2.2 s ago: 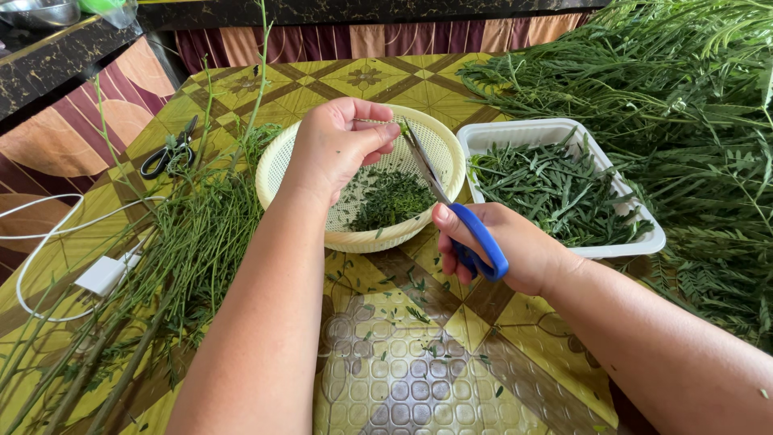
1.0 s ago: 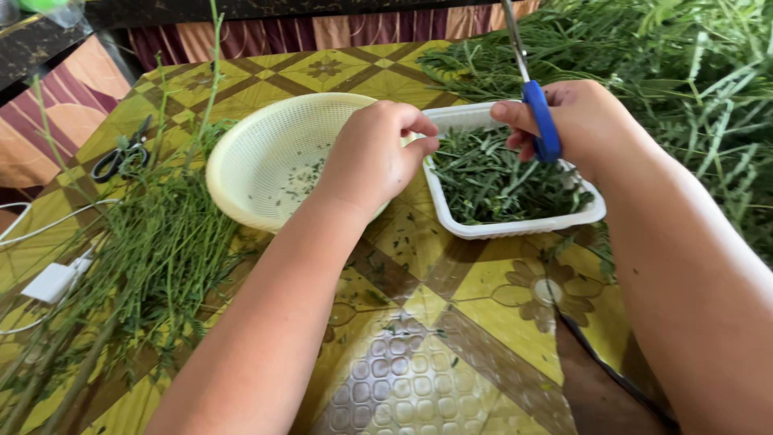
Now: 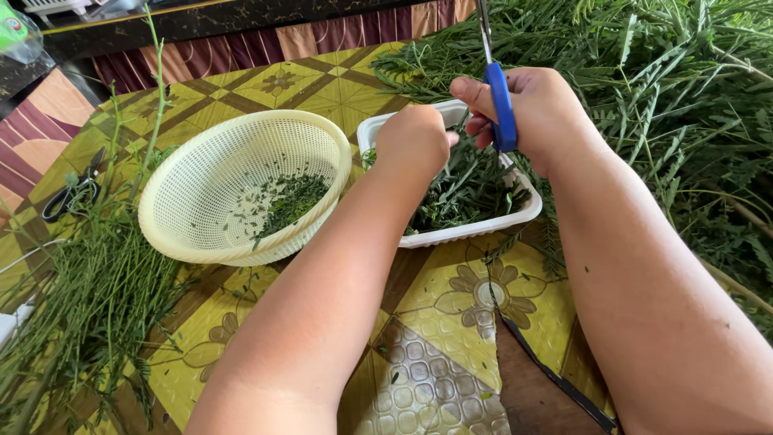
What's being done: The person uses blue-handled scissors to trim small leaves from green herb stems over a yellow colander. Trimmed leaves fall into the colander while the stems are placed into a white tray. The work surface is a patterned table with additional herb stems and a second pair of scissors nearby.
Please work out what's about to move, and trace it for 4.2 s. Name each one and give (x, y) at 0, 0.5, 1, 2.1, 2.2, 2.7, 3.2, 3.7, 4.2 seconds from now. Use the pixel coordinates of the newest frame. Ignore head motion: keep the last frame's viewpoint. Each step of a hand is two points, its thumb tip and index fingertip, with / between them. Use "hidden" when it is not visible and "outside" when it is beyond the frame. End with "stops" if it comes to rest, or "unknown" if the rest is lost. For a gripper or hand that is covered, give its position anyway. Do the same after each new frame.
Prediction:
blue-handled scissors: (494, 73) (500, 67) (505, 66) (522, 62) (518, 62) (485, 83) (480, 90) (470, 92) (472, 98)
bunch of green herb leaves: hidden hidden hidden (450, 60) (440, 50) (425, 67) (423, 73) (409, 66) (368, 39)
left hand: (455, 143)/(430, 138) (439, 146)/(436, 138) (429, 134)/(430, 128) (439, 80)/(445, 97) (438, 58)/(449, 75) (420, 53)/(433, 71) (410, 56)/(426, 63) (398, 47)/(414, 58) (365, 43)/(386, 65)
right hand: (458, 81)/(472, 110) (464, 80)/(476, 107) (469, 75)/(479, 101) (481, 92)/(496, 85) (476, 94)/(494, 87) (456, 115)/(474, 98) (448, 128)/(460, 118) (435, 125)/(448, 120) (447, 134)/(480, 128)

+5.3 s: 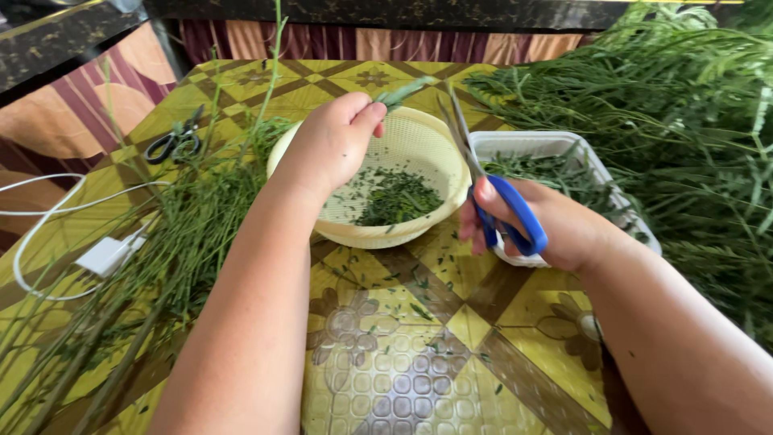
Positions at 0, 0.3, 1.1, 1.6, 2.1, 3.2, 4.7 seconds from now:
blue-handled scissors: (482, 181) (469, 198) (467, 198) (472, 196) (467, 200) (462, 201) (454, 210)
bunch of green herb leaves: (391, 99) (400, 129) (391, 120) (392, 124) (394, 127) stops
left hand: (379, 108)/(372, 136) (392, 132)/(383, 158) (382, 125)/(374, 155) (383, 128)/(374, 159) (388, 131)/(377, 159) stops
right hand: (481, 182)/(466, 222) (471, 198)/(465, 239) (462, 200)/(459, 240) (456, 202)/(462, 236) (453, 205)/(457, 241) (446, 208)/(456, 243) (440, 216)/(453, 257)

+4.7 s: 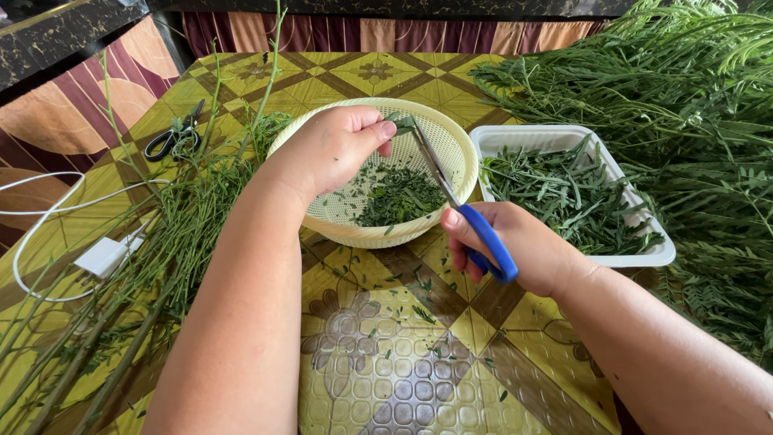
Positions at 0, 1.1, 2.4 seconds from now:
bunch of green herb leaves: (397, 124) (395, 125) (419, 130)
left hand: (393, 127)/(383, 157) (389, 105)/(405, 118) (409, 134)/(412, 129)

